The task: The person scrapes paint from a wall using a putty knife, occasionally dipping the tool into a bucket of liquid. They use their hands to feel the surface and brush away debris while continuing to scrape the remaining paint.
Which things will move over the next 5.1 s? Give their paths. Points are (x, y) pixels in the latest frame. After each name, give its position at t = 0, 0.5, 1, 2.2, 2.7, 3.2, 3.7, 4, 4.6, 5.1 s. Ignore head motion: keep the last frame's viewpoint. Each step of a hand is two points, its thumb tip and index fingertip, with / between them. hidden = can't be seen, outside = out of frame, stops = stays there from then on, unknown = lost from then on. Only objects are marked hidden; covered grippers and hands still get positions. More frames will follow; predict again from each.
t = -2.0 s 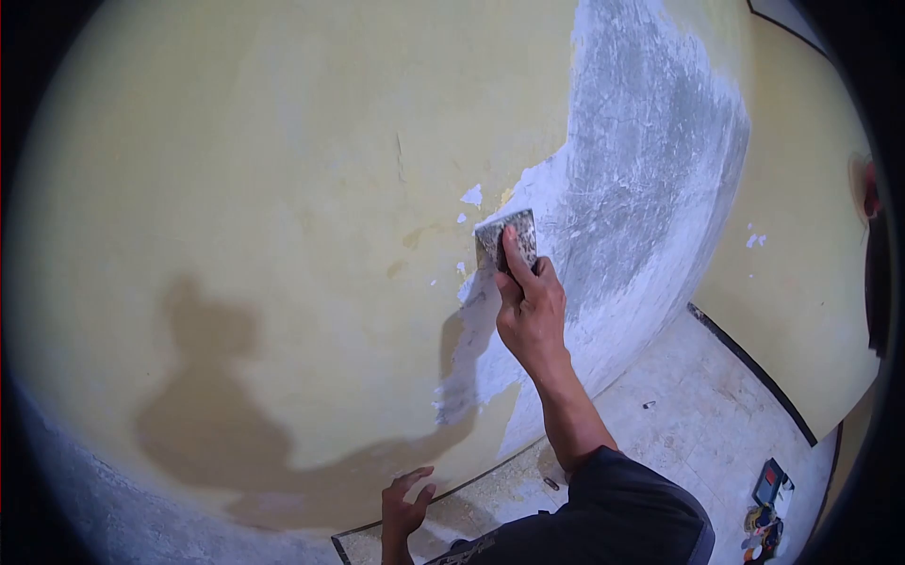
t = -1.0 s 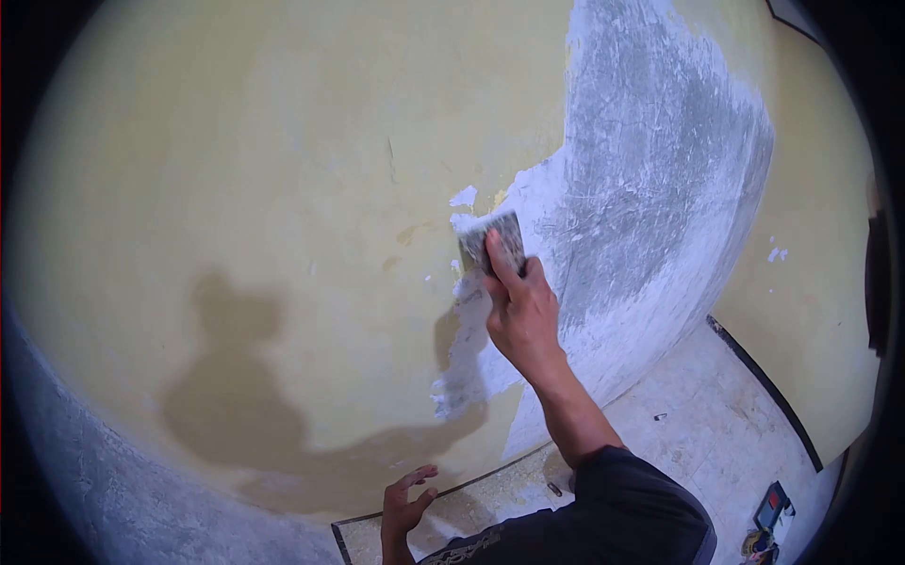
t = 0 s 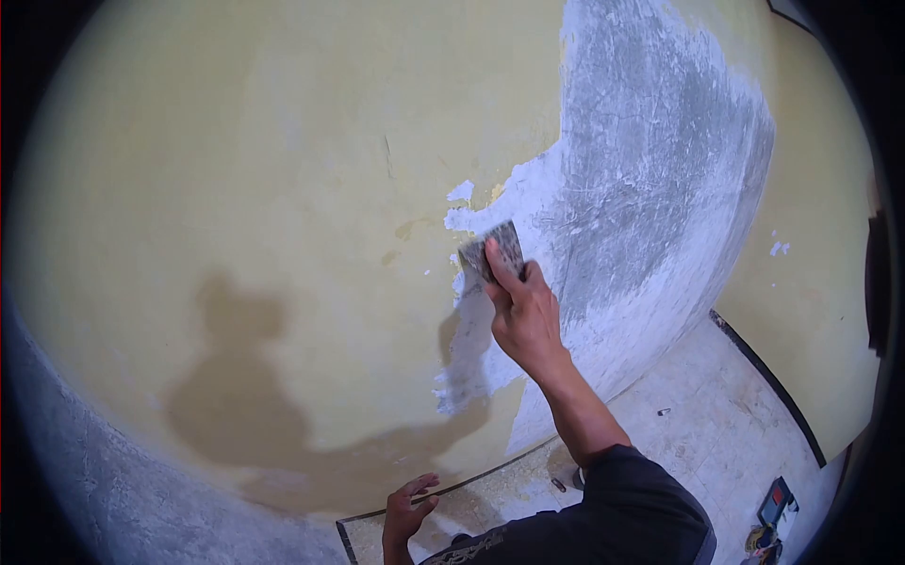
metal putty knife with wooden handle: (499, 264) (497, 230) (501, 247) (503, 235) (503, 252) (504, 221) (573, 414) (584, 401) (468, 276) (484, 271)
right hand: (491, 289)/(486, 242) (491, 261)/(489, 209) (492, 264)/(496, 215) (497, 266)/(495, 213) (497, 270)/(494, 221) (502, 246)/(507, 196) (573, 429)/(603, 373) (599, 458)/(623, 383) (592, 515)/(583, 483) (599, 490)/(586, 463)

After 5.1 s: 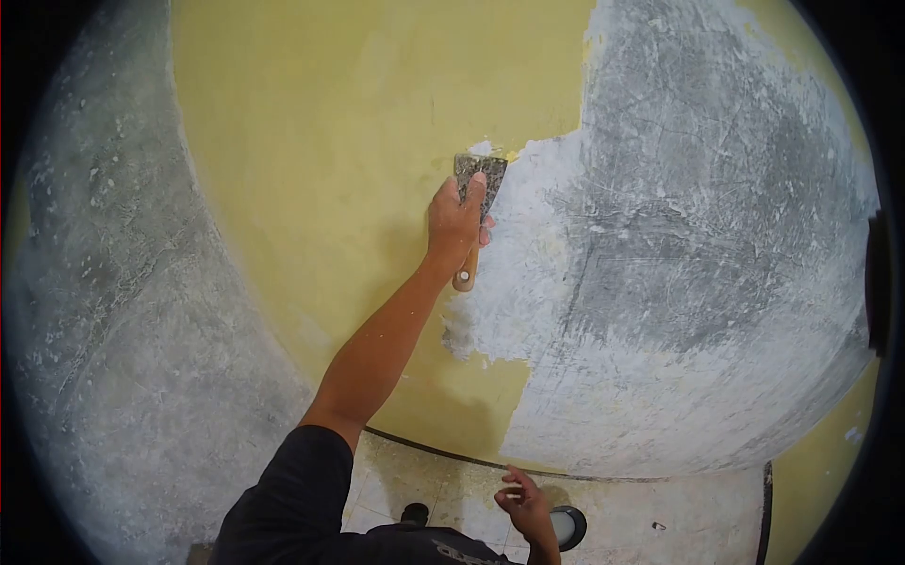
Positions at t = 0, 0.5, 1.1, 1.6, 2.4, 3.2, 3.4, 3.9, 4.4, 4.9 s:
metal putty knife with wooden handle: (474, 208) (476, 209) (480, 188) (478, 216) (495, 183) (511, 193) (522, 173) (546, 199) (547, 182) (543, 178)
left hand: (485, 178)/(478, 198) (485, 180)/(479, 204) (485, 162)/(481, 188) (486, 176)/(481, 204) (504, 146)/(498, 174) (525, 156)/(515, 181) (535, 138)/(524, 164) (549, 163)/(545, 185) (538, 176)/(532, 184) (531, 196)/(539, 155)
right hand: (494, 497)/(510, 468) (538, 497)/(548, 472) (490, 479)/(498, 452) (489, 486)/(499, 459) (497, 492)/(506, 464) (504, 514)/(516, 486) (511, 515)/(526, 487) (561, 348)/(607, 284) (535, 230)/(555, 171) (538, 218)/(557, 165)

